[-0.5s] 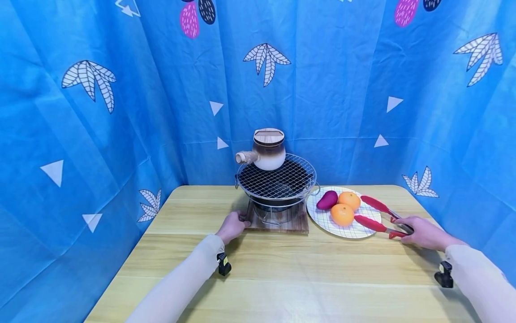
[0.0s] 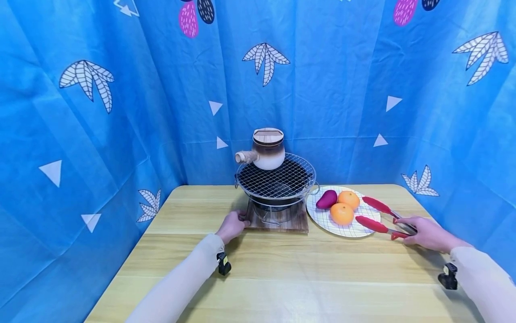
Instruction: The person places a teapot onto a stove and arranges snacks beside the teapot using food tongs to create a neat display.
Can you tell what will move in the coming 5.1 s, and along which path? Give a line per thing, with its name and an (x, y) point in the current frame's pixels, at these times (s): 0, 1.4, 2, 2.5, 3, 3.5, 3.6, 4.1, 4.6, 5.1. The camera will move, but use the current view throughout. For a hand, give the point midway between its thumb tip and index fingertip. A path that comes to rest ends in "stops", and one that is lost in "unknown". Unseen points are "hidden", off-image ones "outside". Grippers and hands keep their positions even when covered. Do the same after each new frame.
red-tipped metal tongs: (388, 230) (387, 216) (382, 218) (379, 221) (373, 222) stops
right hand: (397, 233) (406, 213) (400, 217) (394, 218) (387, 220) stops

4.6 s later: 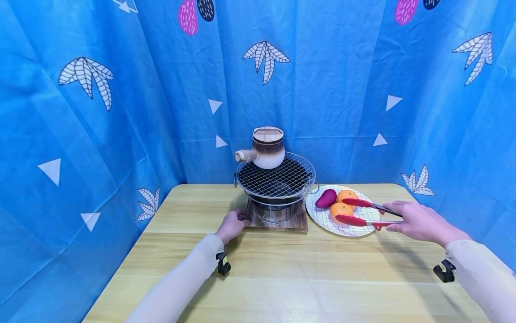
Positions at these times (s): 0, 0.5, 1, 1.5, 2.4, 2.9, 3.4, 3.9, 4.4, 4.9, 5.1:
red-tipped metal tongs: (368, 223) (369, 221) (370, 221) (369, 223) (368, 223) (369, 212) (368, 198) (364, 184) (353, 174) (341, 167) (337, 167)
orange mandarin: (342, 212) (342, 212) (342, 212) (341, 214) (341, 212) (341, 203) (339, 188) (334, 175) (324, 165) (313, 160) (309, 159)
right hand: (380, 219) (382, 219) (383, 219) (381, 220) (381, 220) (383, 210) (383, 194) (377, 180) (368, 169) (353, 163) (348, 162)

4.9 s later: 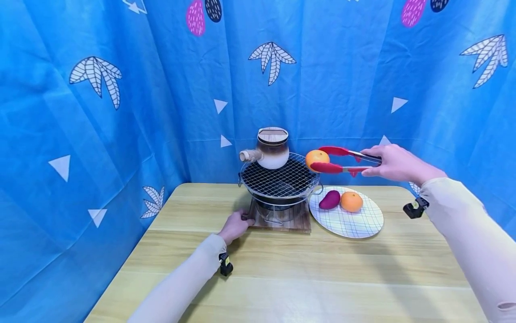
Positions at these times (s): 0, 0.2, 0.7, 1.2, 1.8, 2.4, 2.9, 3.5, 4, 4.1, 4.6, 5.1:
red-tipped metal tongs: (345, 169) (341, 168) (332, 166) (328, 165) (326, 165) (325, 166) (329, 167) (345, 175) (360, 183) (363, 185) (369, 197) (372, 203)
orange mandarin: (318, 161) (313, 160) (306, 160) (302, 159) stops
right hand: (358, 164) (353, 163) (343, 161) (338, 161) (336, 161) (336, 161) (341, 162) (358, 170) (373, 179) (376, 182) (384, 194) (386, 201)

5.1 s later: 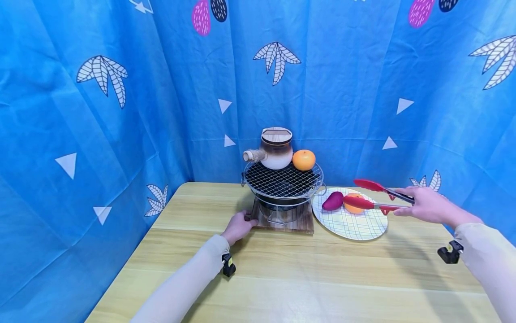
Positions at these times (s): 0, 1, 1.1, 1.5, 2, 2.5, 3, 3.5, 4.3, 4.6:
red-tipped metal tongs: (377, 205) (377, 214) (377, 214) (377, 212) (380, 212) (383, 210) (385, 206) (383, 199) (378, 190) (373, 186)
orange mandarin: (355, 204) (355, 204) (355, 204) (355, 201) (357, 201) (359, 198) (358, 194) (355, 187) (347, 177) (340, 173)
right hand: (391, 204) (392, 213) (392, 213) (391, 213) (394, 213) (398, 210) (399, 206) (398, 197) (393, 186) (388, 182)

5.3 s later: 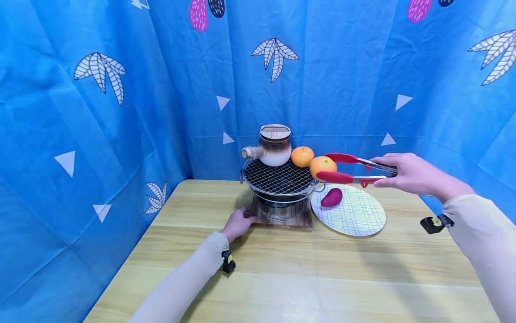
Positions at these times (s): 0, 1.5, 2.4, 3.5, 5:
red-tipped metal tongs: (356, 179) (313, 177) (304, 177) (308, 179) (361, 191)
orange mandarin: (323, 168) (283, 169) (274, 171) stops
right hand: (369, 174) (324, 170) (314, 171) (321, 171) (375, 187)

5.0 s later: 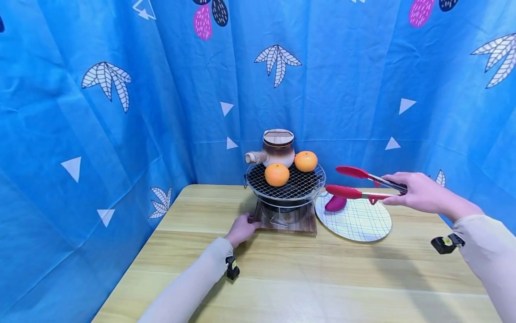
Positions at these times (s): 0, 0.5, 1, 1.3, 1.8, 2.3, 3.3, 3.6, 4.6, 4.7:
red-tipped metal tongs: (364, 195) (370, 200) (369, 205) (366, 209) (365, 212) (360, 211) stops
right hand: (379, 191) (385, 198) (383, 203) (380, 207) (380, 212) (373, 212) (366, 211) stops

